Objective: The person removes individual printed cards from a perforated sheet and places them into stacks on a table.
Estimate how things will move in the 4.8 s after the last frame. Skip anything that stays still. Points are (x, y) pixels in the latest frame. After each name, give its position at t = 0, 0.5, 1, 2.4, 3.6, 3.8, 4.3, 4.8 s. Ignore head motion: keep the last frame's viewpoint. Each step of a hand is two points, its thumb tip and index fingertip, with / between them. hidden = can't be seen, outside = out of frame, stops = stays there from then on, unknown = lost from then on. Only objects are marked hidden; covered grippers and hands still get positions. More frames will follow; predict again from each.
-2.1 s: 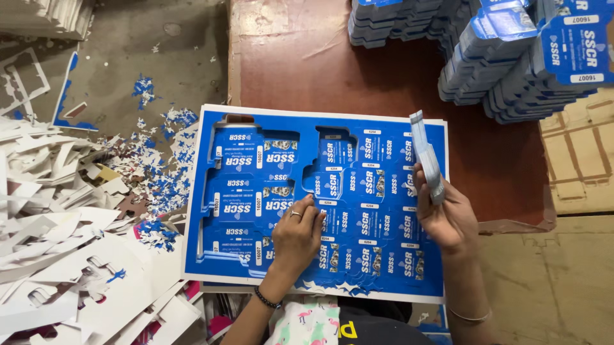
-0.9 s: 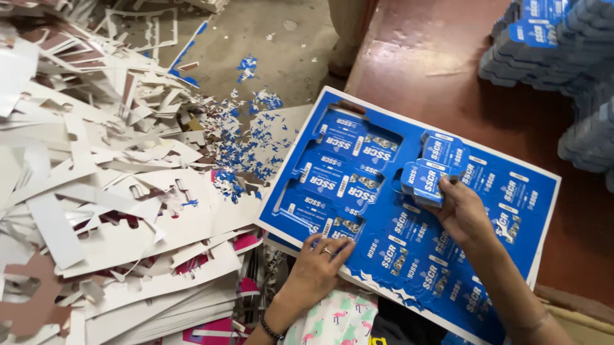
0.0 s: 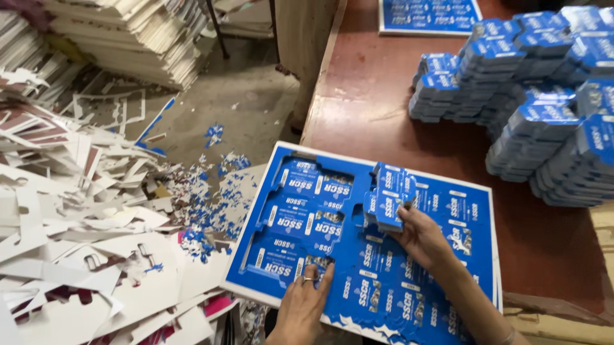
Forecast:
bundle of blue die-cut cards: (390, 198) (387, 186) (387, 189) (397, 191) (462, 176) (467, 173) (462, 174) (451, 176)
blue perforated sheet stack with cut-out holes: (369, 235) (370, 227) (370, 223) (366, 220) (377, 232) stops
left hand: (320, 323)/(330, 261) (329, 313)/(332, 254) (322, 278)/(328, 248) (322, 282)/(324, 248) (343, 244)/(365, 216) (344, 246)/(365, 219) (337, 258)/(363, 220) (343, 251)/(363, 221)
right hand: (404, 207)/(394, 205) (401, 196)/(392, 195) (399, 197)/(392, 198) (408, 205)/(404, 202) (459, 191)/(466, 189) (465, 197)/(464, 189) (459, 194)/(465, 191) (451, 197)/(458, 194)

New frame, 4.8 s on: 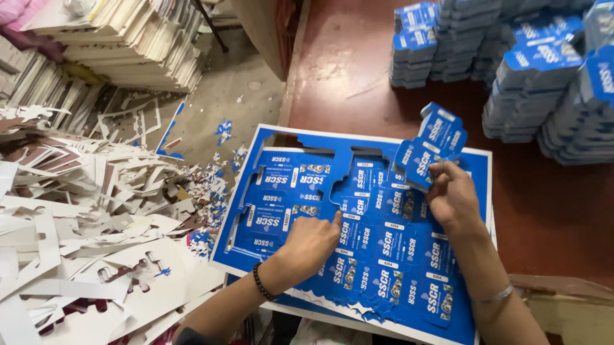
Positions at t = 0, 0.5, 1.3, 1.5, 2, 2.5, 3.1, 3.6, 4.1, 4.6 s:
bundle of blue die-cut cards: (432, 146) (370, 180) (434, 140) (439, 149) (430, 148) (415, 177) (377, 230) (374, 241) (381, 256) (381, 256)
left hand: (319, 239)/(338, 207) (330, 246)/(339, 214) (319, 241)/(332, 206) (335, 236)/(343, 202) (338, 233)/(342, 200) (359, 228)/(352, 189) (375, 236)/(371, 219) (377, 253)/(375, 234) (376, 263)/(381, 244) (373, 266)/(380, 246)
right hand: (434, 168)/(441, 165) (377, 189)/(376, 184) (434, 164)/(443, 164) (440, 170)/(451, 170) (433, 172)/(438, 168) (431, 194)/(424, 182) (385, 245)/(389, 221) (395, 249)/(398, 235) (404, 252)/(403, 246) (407, 250)/(403, 244)

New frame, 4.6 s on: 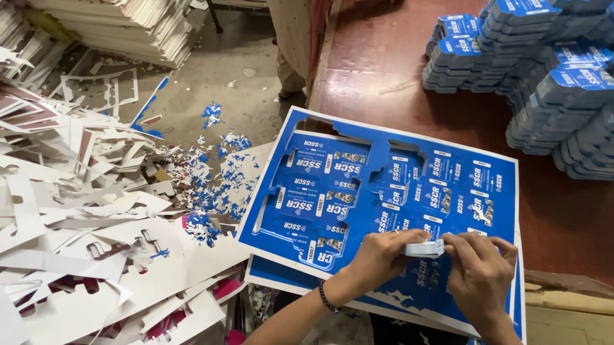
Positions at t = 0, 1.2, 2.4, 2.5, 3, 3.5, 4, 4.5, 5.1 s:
bundle of blue die-cut cards: (424, 249) (247, 232) (248, 128) (234, 129) (257, 158) (355, 234) (398, 189) (433, 110) (433, 124)
blue perforated sheet stack with cut-out holes: (387, 208) (387, 201) (405, 195) (396, 191) (395, 177) stops
left hand: (414, 258)/(426, 239) (242, 245)/(229, 221) (240, 145)/(253, 137) (225, 141)/(236, 134) (240, 176)/(233, 162) (336, 244)/(338, 236) (382, 202)/(381, 185) (420, 114)/(421, 113) (430, 125)/(426, 121)
right hand: (451, 245)/(446, 238) (523, 182)/(520, 179) (357, 161)/(337, 155) (405, 142)/(386, 134) (436, 158)/(410, 154) (486, 76)/(489, 35) (433, 196)/(416, 168) outside outside

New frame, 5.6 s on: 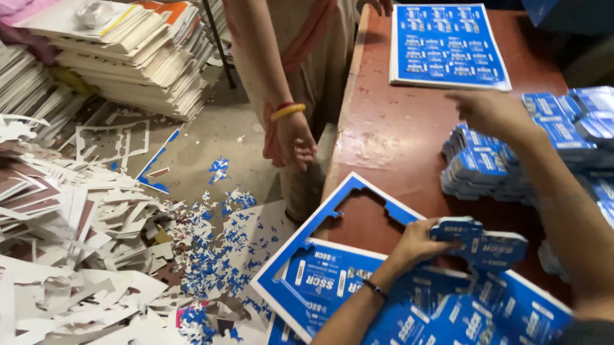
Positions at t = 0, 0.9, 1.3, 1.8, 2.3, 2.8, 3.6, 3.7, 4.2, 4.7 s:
bundle of blue die-cut cards: (477, 243) outside outside outside outside outside outside outside outside outside
blue perforated sheet stack with cut-out holes: (408, 283) (408, 283) (389, 265) (423, 145) (399, 180) (391, 238) (403, 236) (404, 235) (400, 237) (401, 246)
left hand: (459, 245)/(457, 228) outside outside outside outside outside outside outside outside outside/(358, 330)
right hand: (468, 116)/(447, 93) outside/(593, 339) (575, 279)/(554, 268) outside/(547, 307) (523, 307)/(475, 302) (564, 312)/(497, 301) (499, 321)/(482, 316) (499, 320)/(482, 315) (498, 320)/(481, 316) (499, 332)/(477, 314)

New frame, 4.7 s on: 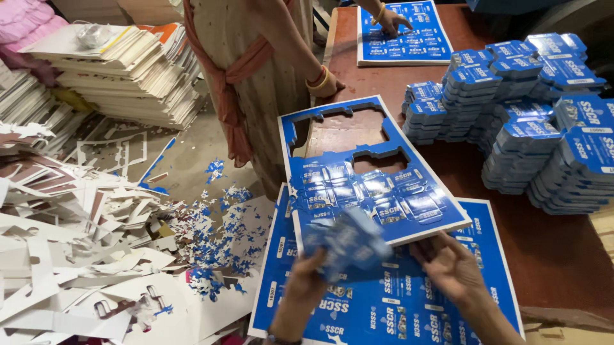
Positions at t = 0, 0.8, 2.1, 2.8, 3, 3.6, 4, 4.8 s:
bundle of blue die-cut cards: (347, 245) (235, 215) (321, 258) (394, 242) (388, 250) (400, 270) (408, 238) (388, 231)
blue perforated sheet stack with cut-out holes: (363, 177) (362, 248) (384, 249) stops
left hand: (319, 251)/(332, 236) (228, 231)/(244, 220) (301, 286)/(299, 268) (385, 253)/(382, 241) (387, 262)/(386, 249) (388, 271)/(388, 266) (384, 258)/(385, 238) (375, 240)/(367, 224)
right hand: (440, 231)/(428, 228) (448, 246)/(443, 242) (402, 240)/(382, 227) (410, 251)/(417, 227) (400, 260)/(400, 236) (410, 245)/(403, 248) (331, 295)/(322, 239) (420, 248)/(420, 224)

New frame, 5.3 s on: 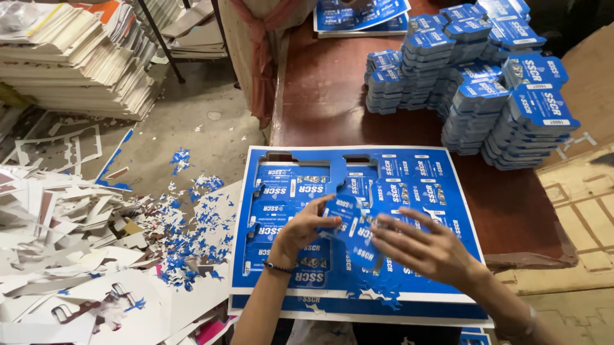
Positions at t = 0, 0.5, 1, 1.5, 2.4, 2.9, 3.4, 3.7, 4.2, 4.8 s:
bundle of blue die-cut cards: (357, 228) (506, 72) (483, 79) stops
left hand: (339, 219)/(347, 200) (318, 189)/(330, 191) (313, 188)/(326, 192) (316, 191)/(327, 196) (320, 195)/(331, 201) stops
right hand: (387, 249)/(371, 240) (509, 89)/(506, 85) (500, 91)/(493, 88) (385, 170)/(378, 160) (366, 192)/(374, 190) stops

